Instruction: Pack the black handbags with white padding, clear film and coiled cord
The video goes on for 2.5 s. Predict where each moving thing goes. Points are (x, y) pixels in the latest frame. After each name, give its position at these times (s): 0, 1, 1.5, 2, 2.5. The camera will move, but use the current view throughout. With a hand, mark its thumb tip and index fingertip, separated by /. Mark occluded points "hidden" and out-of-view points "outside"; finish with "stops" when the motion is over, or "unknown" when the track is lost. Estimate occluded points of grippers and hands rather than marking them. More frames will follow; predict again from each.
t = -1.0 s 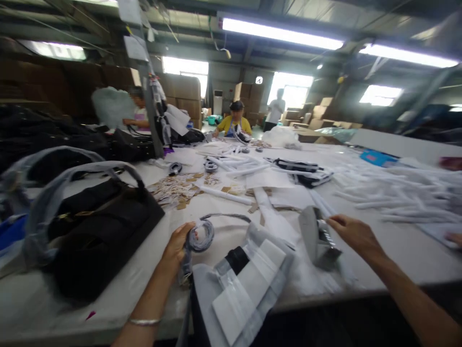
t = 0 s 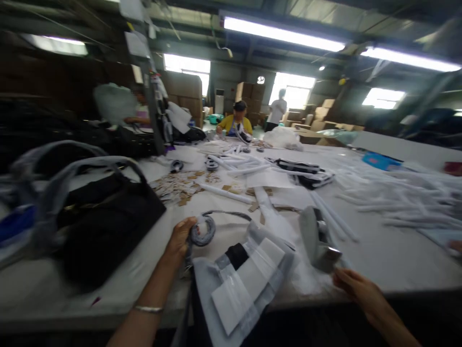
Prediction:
coiled cord in clear film: (198, 231) (199, 236) (204, 236) (206, 231) (208, 226)
strip of clear tape: (339, 263) (202, 230) (205, 222) hidden hidden
right hand: (327, 264)/(329, 269) (201, 227)/(206, 236) (206, 222)/(206, 215) (209, 218)/(200, 207) (211, 230)/(202, 208)

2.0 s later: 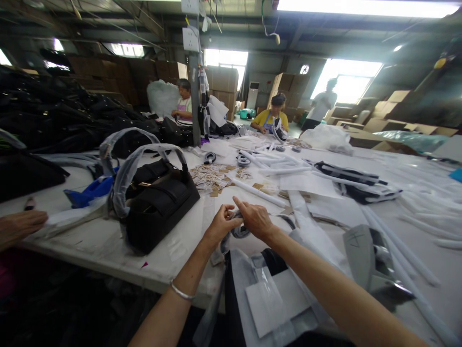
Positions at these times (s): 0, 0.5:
right hand: (244, 214)/(236, 201) (245, 227)/(237, 203)

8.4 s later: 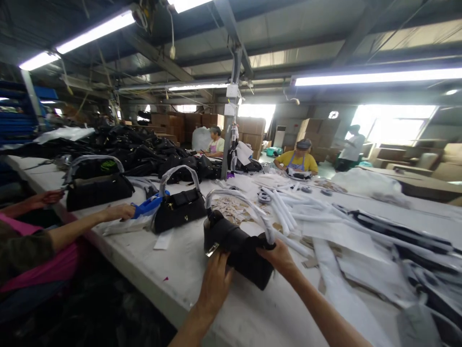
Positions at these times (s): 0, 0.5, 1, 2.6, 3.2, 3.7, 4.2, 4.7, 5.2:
black handbag with gold clasp: (240, 249) (279, 302) (271, 296) (269, 303) (268, 302) (268, 302) (271, 302) stops
white padding sheet: hidden hidden hidden (362, 261) (354, 261) (318, 247) (278, 253) (317, 260) (287, 269)
left hand: (228, 267)/(231, 251) (257, 272)/(259, 251) (267, 324)/(264, 269) (267, 311)/(274, 296) unknown
right hand: (259, 249)/(260, 243) (312, 289)/(308, 274) (288, 334)/(273, 275) (272, 307)/(266, 277) (329, 248)/(322, 241) (302, 256)/(287, 239) (283, 298)/(291, 261) (297, 266)/(282, 240) (283, 284)/(276, 280)

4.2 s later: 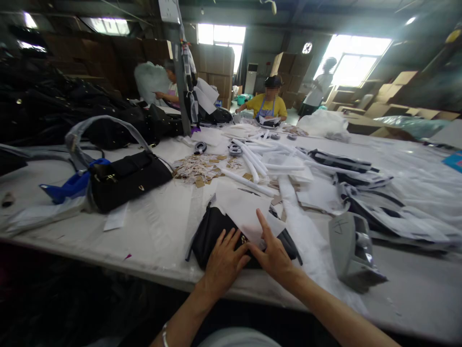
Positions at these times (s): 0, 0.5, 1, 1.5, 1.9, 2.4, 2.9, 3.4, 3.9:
white padding sheet: (247, 210) (291, 220) (256, 222) (255, 224) (252, 229) (252, 228) (249, 231) (251, 234) (242, 236)
left hand: (248, 257)/(251, 243) (248, 256)/(251, 243) (246, 242)/(239, 238) (242, 240)/(243, 240) (235, 266)/(243, 258) (228, 254)/(233, 253) (216, 254)/(224, 250) (242, 234)/(246, 236) (237, 228)/(244, 224)
right hand: (252, 242)/(259, 211) (266, 220)/(251, 199) (252, 231)/(245, 228) (250, 239)/(240, 236) (242, 253)/(237, 238) (241, 257)/(238, 237) (241, 254)/(238, 235) (240, 258)/(236, 242) (237, 217)/(238, 222)

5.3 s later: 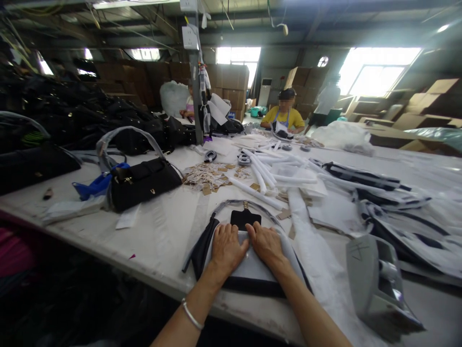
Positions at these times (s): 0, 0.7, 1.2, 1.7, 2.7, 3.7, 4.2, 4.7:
left hand: (245, 238)/(237, 233) (237, 241)/(235, 230) (235, 235)/(240, 233) (242, 248)/(246, 246) (247, 263)/(247, 258) (253, 274)/(254, 261) (248, 280)/(255, 262) (222, 265)/(240, 264)
right hand: (248, 226)/(253, 231) (256, 232)/(253, 230) (259, 236)/(255, 240) (248, 247)/(249, 252) (247, 253)/(248, 252) (247, 251)/(249, 253) (246, 248)/(248, 252) (245, 255)/(245, 263)

